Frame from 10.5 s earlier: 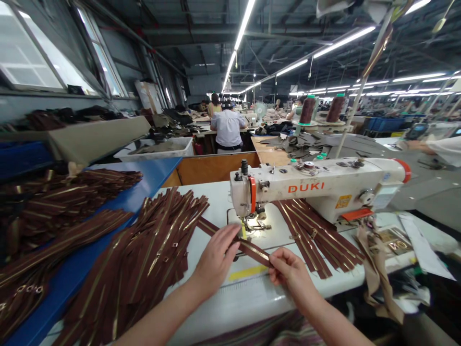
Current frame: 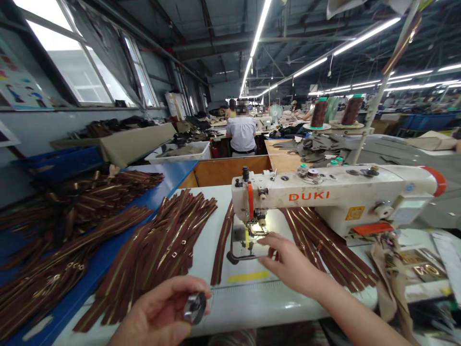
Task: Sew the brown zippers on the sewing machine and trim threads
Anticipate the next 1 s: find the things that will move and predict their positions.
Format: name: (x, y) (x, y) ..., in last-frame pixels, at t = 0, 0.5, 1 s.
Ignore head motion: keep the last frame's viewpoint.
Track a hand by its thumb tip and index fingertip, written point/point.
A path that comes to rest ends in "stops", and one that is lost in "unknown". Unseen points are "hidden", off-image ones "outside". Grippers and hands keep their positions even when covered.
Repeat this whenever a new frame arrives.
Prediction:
metal bobbin case: hidden (195, 289) (256, 263)
right hand: (263, 260)/(256, 247) (251, 296)/(245, 308) (328, 292)/(323, 303)

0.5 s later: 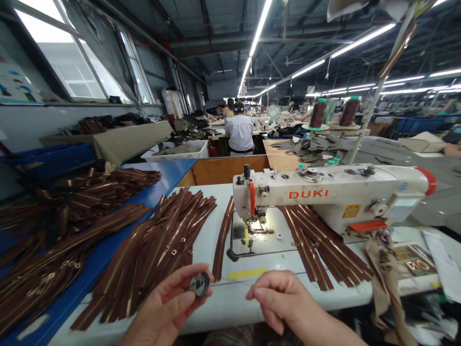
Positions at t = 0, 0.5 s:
metal bobbin case: (200, 284) (257, 260)
left hand: (198, 291)/(201, 269) (261, 269)/(261, 253)
right hand: (254, 290)/(247, 303) (328, 286)/(322, 297)

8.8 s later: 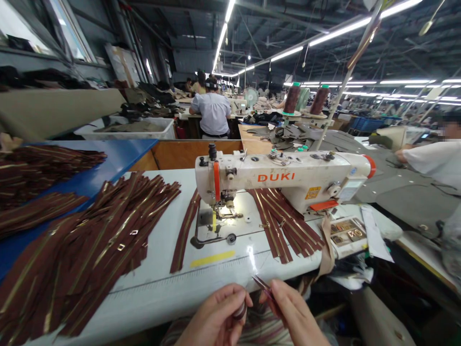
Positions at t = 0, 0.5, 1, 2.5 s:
bobbin with brown thread: (240, 309) (237, 309) (227, 298) (238, 286)
thread snips: (263, 285) (313, 244) (344, 220) (343, 219)
left hand: (248, 291)/(249, 306) (243, 290)/(245, 305) (228, 281)/(235, 290) (205, 265)/(208, 283)

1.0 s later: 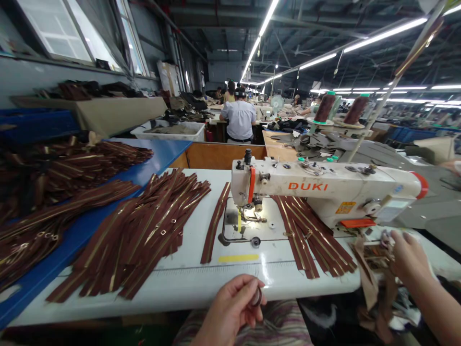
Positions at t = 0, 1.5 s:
bobbin with brown thread: (256, 296) (267, 287)
left hand: (259, 279)/(262, 291) (241, 259)/(241, 277)
right hand: (388, 229)/(390, 227) (271, 300)/(270, 288)

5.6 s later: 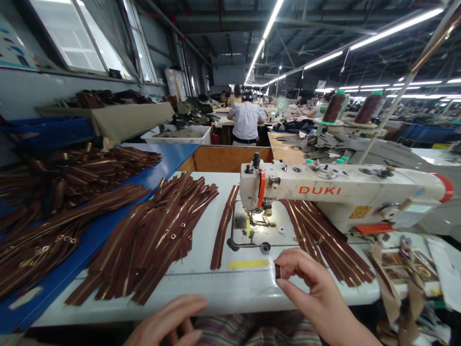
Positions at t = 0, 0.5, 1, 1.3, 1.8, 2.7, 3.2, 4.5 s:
metal bobbin case: (265, 248) (265, 248) (265, 248) (265, 248) (268, 249) (290, 252) (292, 264) (288, 255)
bobbin with brown thread: (279, 272) (284, 267) (289, 257) (286, 260) (276, 251) hidden hidden hidden
right hand: (281, 279)/(277, 269) (289, 277)/(285, 264) (294, 265)/(289, 255) (289, 269)/(286, 253) (276, 256)/(271, 249) (290, 258)/(287, 252) (292, 269)/(283, 262) (288, 246)/(286, 251)

